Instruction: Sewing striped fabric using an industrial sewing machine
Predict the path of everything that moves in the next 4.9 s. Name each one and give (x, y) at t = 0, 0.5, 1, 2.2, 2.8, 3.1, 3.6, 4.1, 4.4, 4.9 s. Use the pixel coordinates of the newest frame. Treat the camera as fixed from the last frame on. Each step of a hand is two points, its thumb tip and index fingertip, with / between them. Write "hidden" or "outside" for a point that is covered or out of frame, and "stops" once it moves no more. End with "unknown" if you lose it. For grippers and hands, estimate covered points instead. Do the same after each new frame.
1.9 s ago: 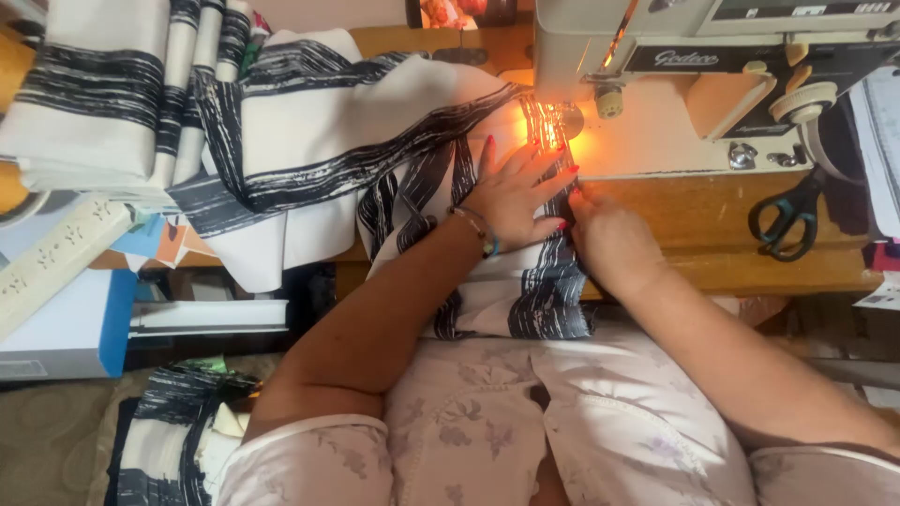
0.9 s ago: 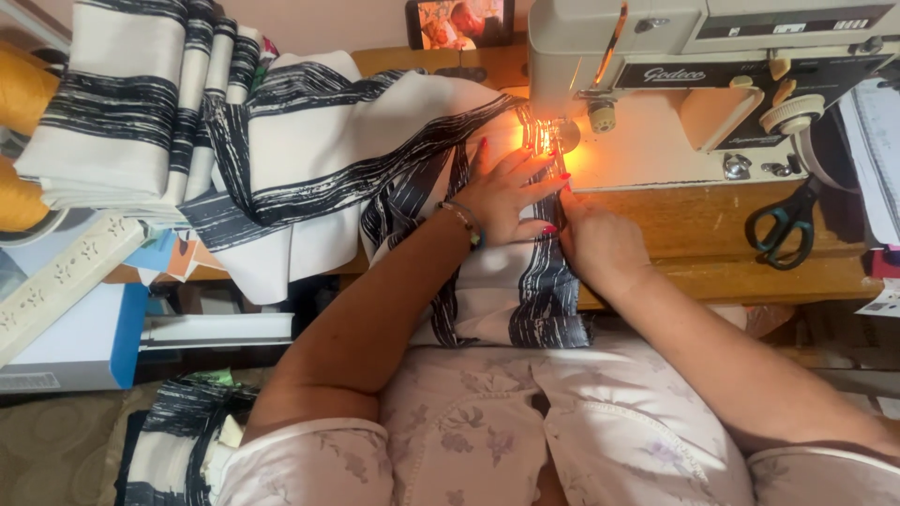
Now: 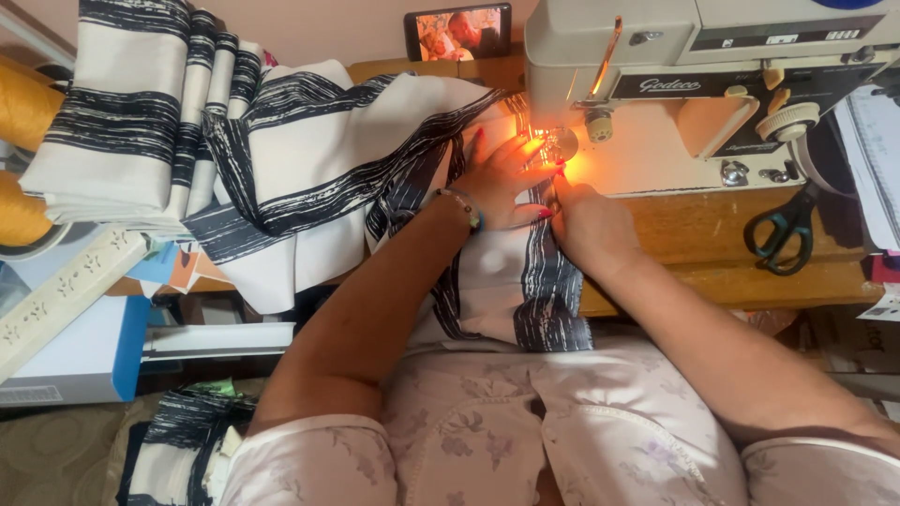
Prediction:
left hand: (549, 211)/(557, 170) (546, 198)/(555, 161) (544, 190)/(552, 163) (565, 248)/(576, 219) (559, 244)/(569, 211) (571, 255)/(561, 244) (578, 273)/(578, 257) (560, 203)/(556, 189) (563, 208)/(562, 195) (558, 218)/(560, 179)
right hand: (559, 209)/(558, 195) (555, 197)/(557, 182) (557, 195)/(560, 176) (571, 257)/(568, 238) (575, 220)/(571, 229) (567, 222)/(569, 234) (572, 227)/(571, 234) (571, 239)/(574, 230) (571, 242)/(568, 223) (572, 250)/(568, 236)

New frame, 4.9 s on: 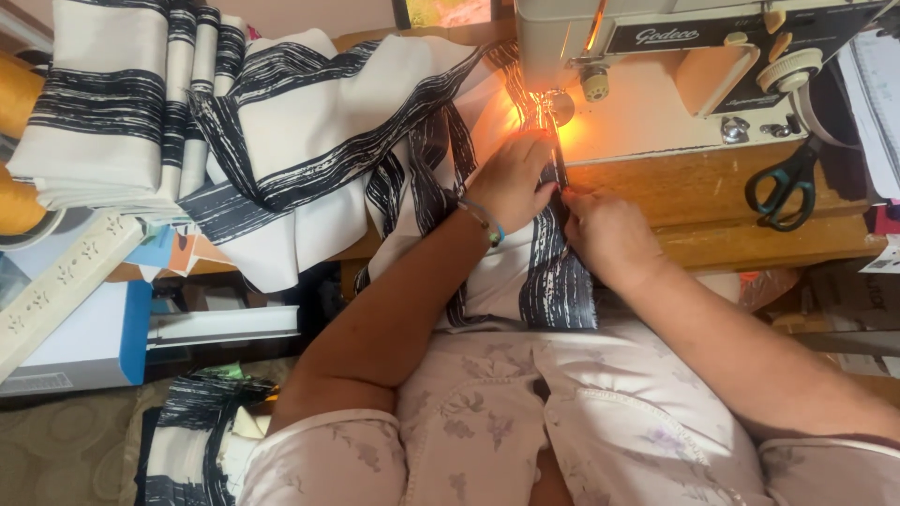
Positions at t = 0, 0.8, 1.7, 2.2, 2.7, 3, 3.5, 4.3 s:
left hand: (555, 186)/(555, 145) (552, 203)/(560, 163) (553, 188)/(558, 150) (552, 175)/(555, 141) (550, 162)/(553, 131) (546, 175)/(554, 142) (549, 181)/(555, 146) (556, 189)/(564, 146)
right hand: (570, 217)/(565, 204) (565, 224)/(559, 200) (567, 209)/(561, 193) (561, 195)/(554, 169) (559, 179)/(558, 174) (556, 172)/(554, 171) (563, 192)/(565, 181) (589, 235)/(585, 208)

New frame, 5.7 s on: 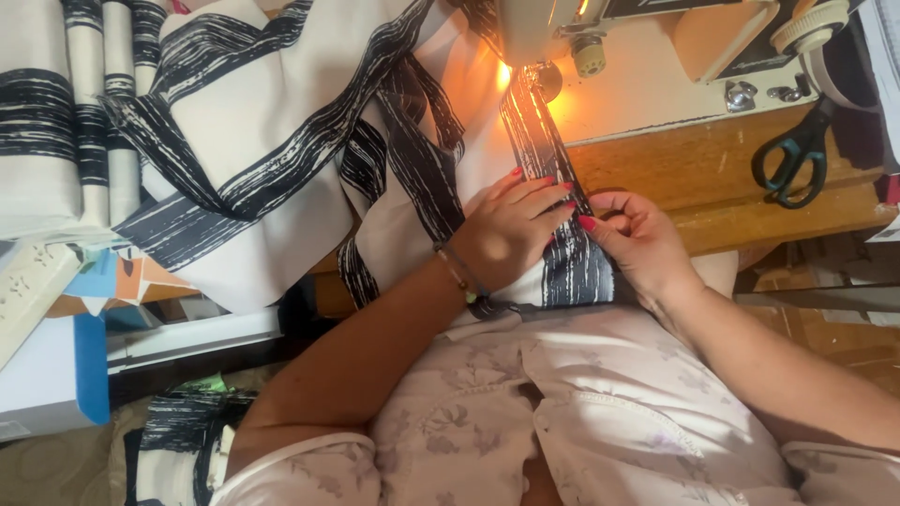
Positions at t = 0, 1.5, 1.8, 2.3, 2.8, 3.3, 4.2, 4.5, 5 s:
left hand: (555, 228)/(574, 209) (560, 182)/(558, 142) (559, 188)/(562, 163) (553, 193)/(553, 139) (554, 196)/(558, 147) (556, 195)/(565, 146) (554, 199)/(561, 150) stops
right hand: (582, 221)/(594, 203) (590, 221)/(593, 191) (588, 226)/(572, 196) (580, 237)/(578, 219) (573, 239)/(581, 231) (579, 244)/(578, 221) stops

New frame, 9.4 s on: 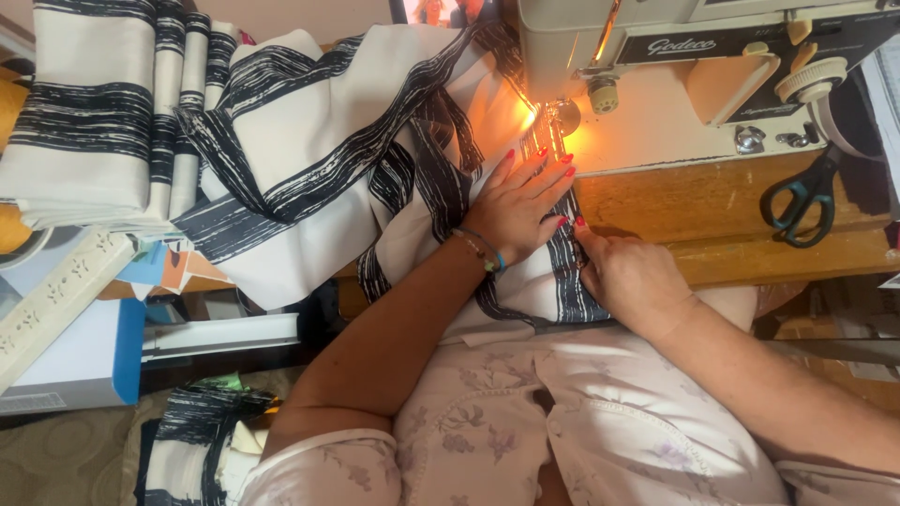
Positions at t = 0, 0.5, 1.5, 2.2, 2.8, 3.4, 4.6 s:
black and white striped fabric: (395, 171) (397, 171) (397, 166) (395, 159) (393, 156) (391, 149) (410, 166)
left hand: (562, 222)/(571, 177) (561, 222)/(574, 176) (561, 201)/(575, 157) (559, 186)/(572, 147) (546, 176)/(560, 154) (545, 165)/(558, 147) (466, 66)/(444, 7)
right hand: (585, 264)/(583, 239) (586, 264)/(583, 239) (579, 245)/(583, 235) (574, 236)/(577, 223) (568, 227)/(572, 218) (565, 218)/(572, 212) (571, 196)/(555, 160)

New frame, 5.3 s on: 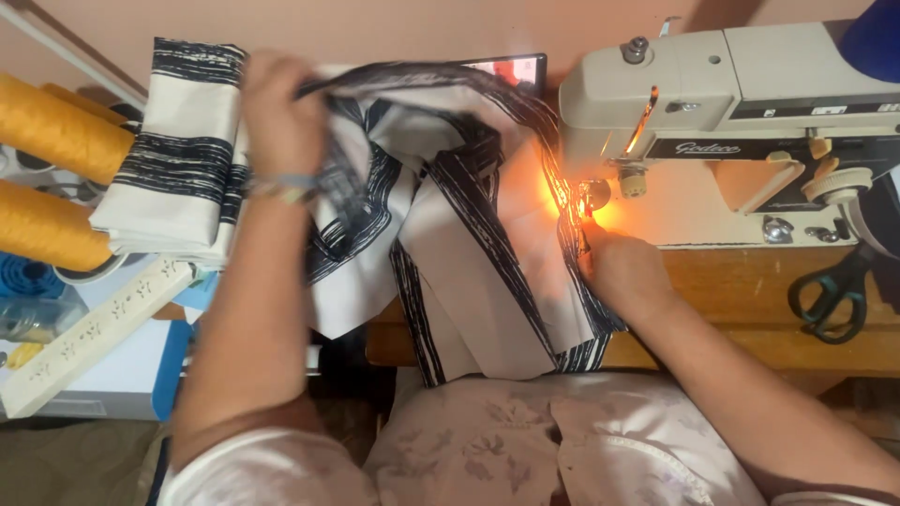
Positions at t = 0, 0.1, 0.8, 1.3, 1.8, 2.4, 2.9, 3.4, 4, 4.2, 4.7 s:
black and white striped fabric: (429, 204) (419, 225) (404, 238) (419, 241) (427, 237) (426, 236) (420, 217) (414, 219) (413, 238) (415, 237) (423, 233)
left hand: (304, 90)/(319, 75) (213, 154)/(216, 161) (570, 261)/(594, 233) (573, 308)/(572, 259) (523, 334)/(522, 283) (539, 324)/(568, 281) (489, 382)/(496, 375) (496, 198)/(517, 187) (438, 238)/(466, 199) (453, 224)/(465, 196) (587, 251)/(581, 214)
right hand: (594, 260)/(586, 235) (591, 260)/(589, 243) (584, 254)/(591, 252) (598, 296)/(610, 280) (634, 297)/(632, 281) (644, 250)/(638, 234) (615, 301)/(608, 264) (620, 315)/(605, 277) (621, 312)/(608, 280) (622, 312)/(606, 282) (631, 308)/(616, 280)

